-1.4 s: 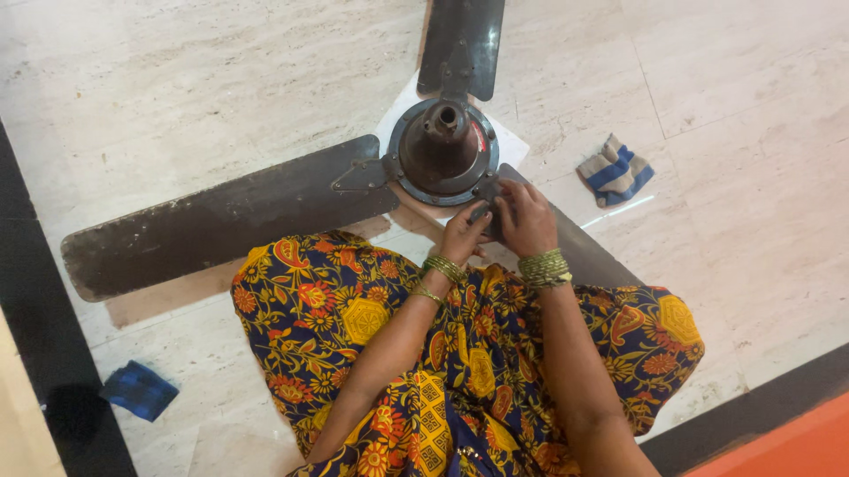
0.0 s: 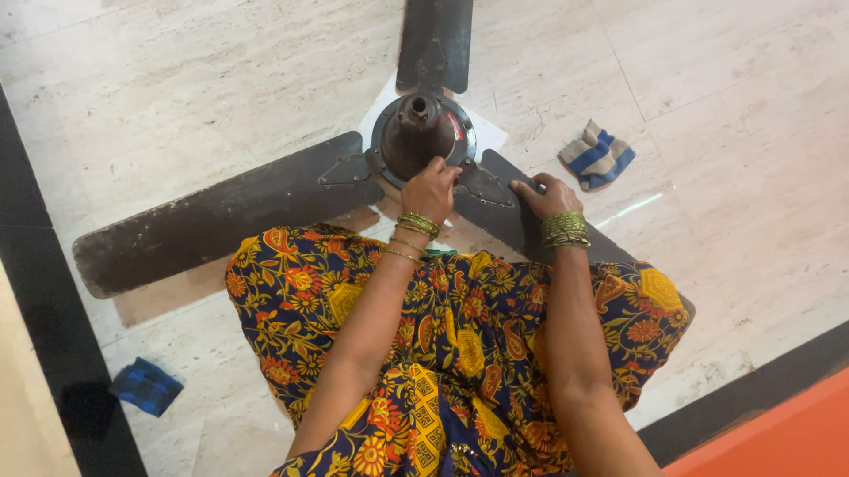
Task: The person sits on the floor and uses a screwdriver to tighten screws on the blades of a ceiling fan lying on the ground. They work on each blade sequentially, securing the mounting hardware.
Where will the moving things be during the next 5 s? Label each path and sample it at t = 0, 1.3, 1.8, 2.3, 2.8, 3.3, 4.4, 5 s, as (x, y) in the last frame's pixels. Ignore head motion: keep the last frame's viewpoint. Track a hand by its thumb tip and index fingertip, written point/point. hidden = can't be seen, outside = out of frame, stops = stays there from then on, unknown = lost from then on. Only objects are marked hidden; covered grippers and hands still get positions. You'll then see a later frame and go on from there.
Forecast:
green-handled screwdriver: (442, 253) (442, 253) (442, 253) (442, 253) (442, 253) (442, 253) (442, 253) (428, 237)
left hand: (454, 177)/(459, 171) (478, 213)/(485, 220) (478, 218)/(487, 217) (480, 217)/(488, 219) (475, 230)/(484, 221) (479, 219)/(487, 217) (480, 218)/(489, 219) (482, 214)/(477, 230)
right hand: (512, 186)/(535, 184) (510, 188)/(535, 180) (454, 175)/(455, 172) (458, 175)/(460, 173) (454, 178)/(460, 175) (456, 176)/(459, 172) (449, 174)/(465, 170) (409, 248)/(413, 249)

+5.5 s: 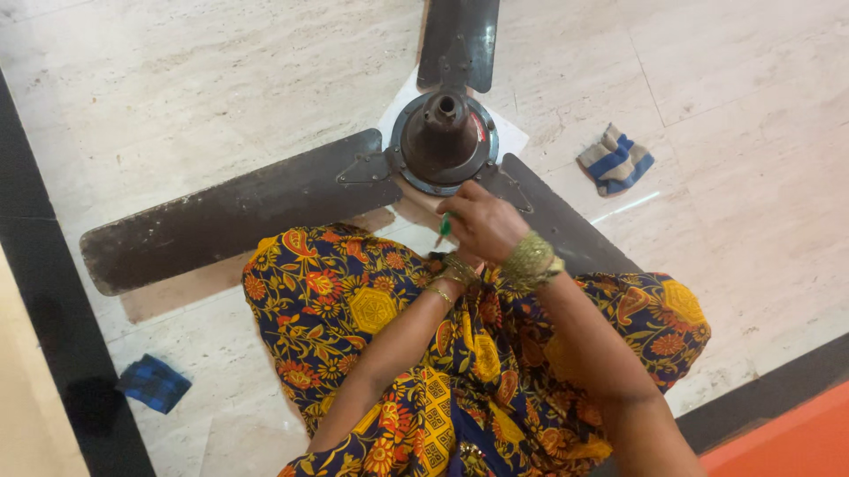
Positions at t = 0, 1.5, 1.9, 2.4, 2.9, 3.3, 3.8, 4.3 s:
green-handled screwdriver: (444, 229) (522, 165) (522, 165) (520, 165) (503, 162) (487, 161) (490, 157) (510, 146)
right hand: (453, 223)/(443, 209) (544, 168)/(543, 146) (545, 168)/(544, 145) (540, 170)/(538, 148) (512, 163)/(509, 137) (490, 166)/(472, 137) (501, 165)/(481, 135) (519, 150)/(506, 117)

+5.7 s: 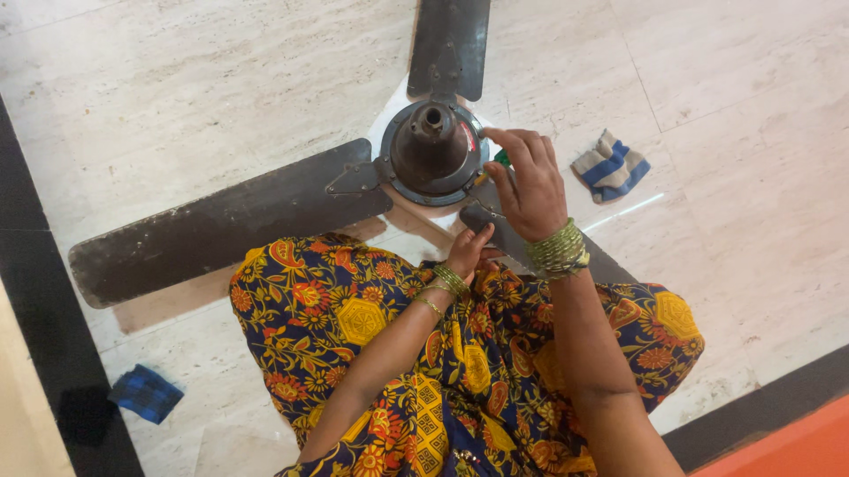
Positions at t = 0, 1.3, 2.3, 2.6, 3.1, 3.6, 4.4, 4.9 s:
green-handled screwdriver: (499, 160) (485, 168) (481, 170) (489, 163) (527, 157) (518, 156) (501, 158) (497, 153)
right hand: (494, 161)/(489, 135) (484, 163)/(480, 131) (476, 173)/(467, 134) (483, 164)/(483, 135) (548, 143)/(551, 119) (540, 147)/(540, 123) (515, 161)/(503, 121) (518, 151)/(500, 119)

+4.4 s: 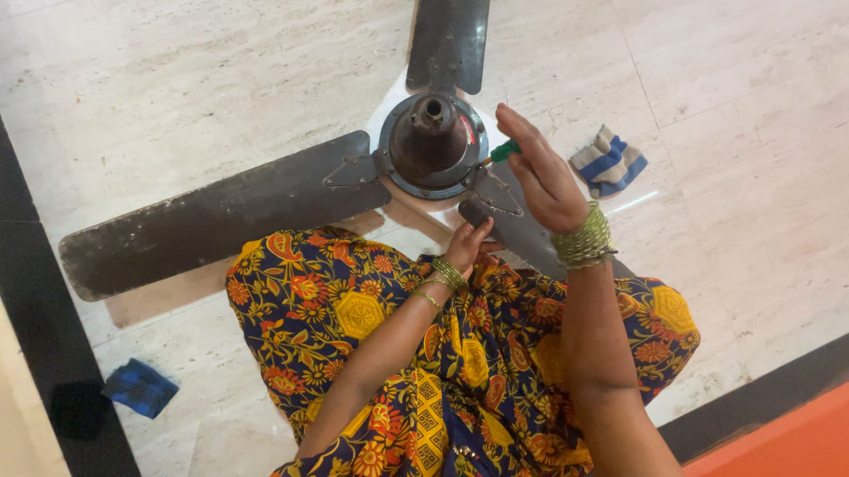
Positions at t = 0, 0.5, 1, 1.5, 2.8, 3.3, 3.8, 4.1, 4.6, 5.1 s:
green-handled screwdriver: (500, 154) (496, 148) (505, 151) (507, 148) (509, 148) (498, 153) (537, 166) (574, 213) (489, 237) (494, 245)
left hand: (489, 220)/(497, 221) (490, 220)/(497, 222) (491, 220)/(498, 226) (491, 220)/(499, 226) (491, 219)/(497, 224) (491, 220)/(499, 223) (486, 219)/(499, 225) (485, 214)/(490, 225) (472, 255)/(480, 247) (468, 256)/(478, 240)
right hand: (514, 157)/(502, 117) (517, 147)/(499, 115) (516, 135)/(512, 108) (517, 131)/(515, 102) (505, 140)/(525, 124) (506, 155)/(499, 120) (564, 147)/(578, 142) (620, 170)/(620, 169) (503, 224)/(512, 209) (495, 261)/(487, 242)

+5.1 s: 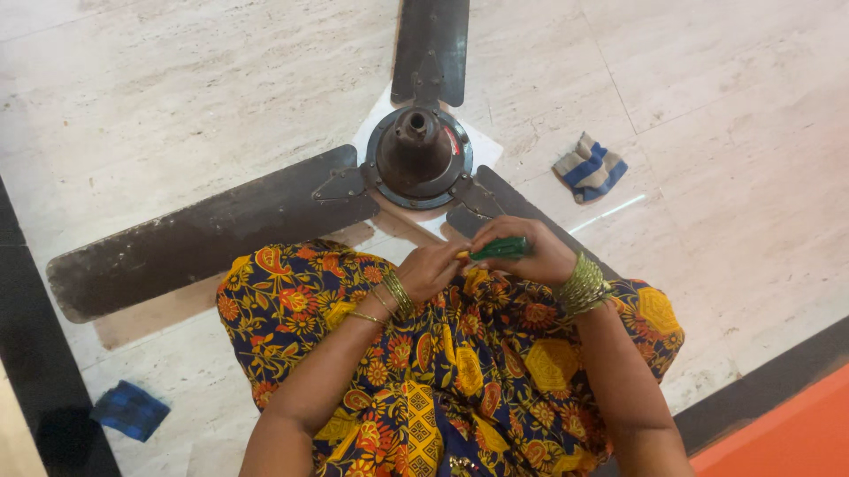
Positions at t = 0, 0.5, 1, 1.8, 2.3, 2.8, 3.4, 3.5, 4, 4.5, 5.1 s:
green-handled screwdriver: (486, 250) (533, 182) (519, 179) (510, 176) (512, 170) (513, 172) (499, 170) (496, 169) (512, 165) (495, 166) (491, 167)
left hand: (461, 263)/(471, 246) (426, 204)/(421, 184) (431, 210)/(427, 192) stops
right hand: (486, 266)/(478, 247) (533, 186)/(543, 170) (517, 183)/(527, 167) (509, 182)/(504, 168) (508, 174)/(513, 161) (513, 177)/(514, 164) (496, 176)/(496, 162) (495, 173)/(495, 159) (511, 165)/(510, 151) (496, 172)/(494, 159) (492, 173)/(491, 158)

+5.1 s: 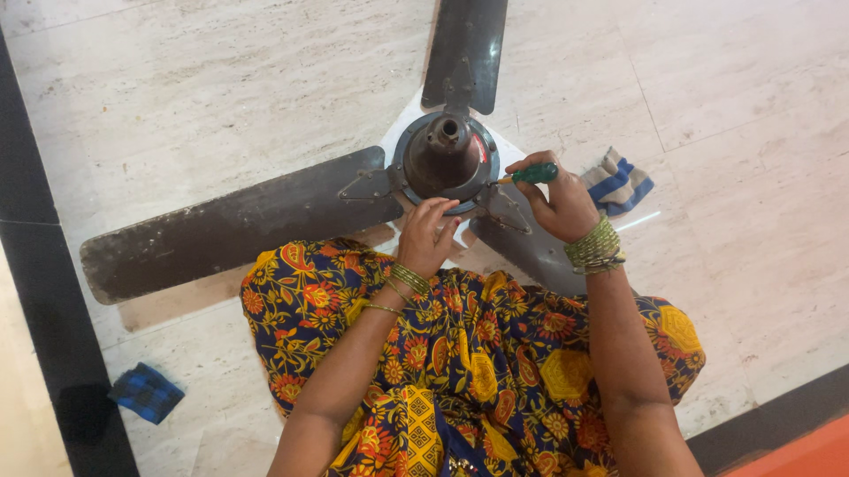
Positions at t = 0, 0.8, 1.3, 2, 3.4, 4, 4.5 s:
green-handled screwdriver: (519, 176) (502, 168) (525, 157) (528, 150) (527, 157) (514, 154) (479, 152)
left hand: (456, 221)/(454, 202) (484, 189)/(478, 163) (550, 163)/(550, 129) (545, 157)/(542, 135) (542, 167)/(548, 140) (538, 166)/(536, 143) (505, 157)/(498, 131)
right hand: (519, 182)/(520, 167) (502, 178)/(507, 158) (530, 177)/(542, 135) (528, 171)/(532, 141) (521, 161)/(529, 152) (510, 168)/(525, 156) (500, 252)/(523, 183)

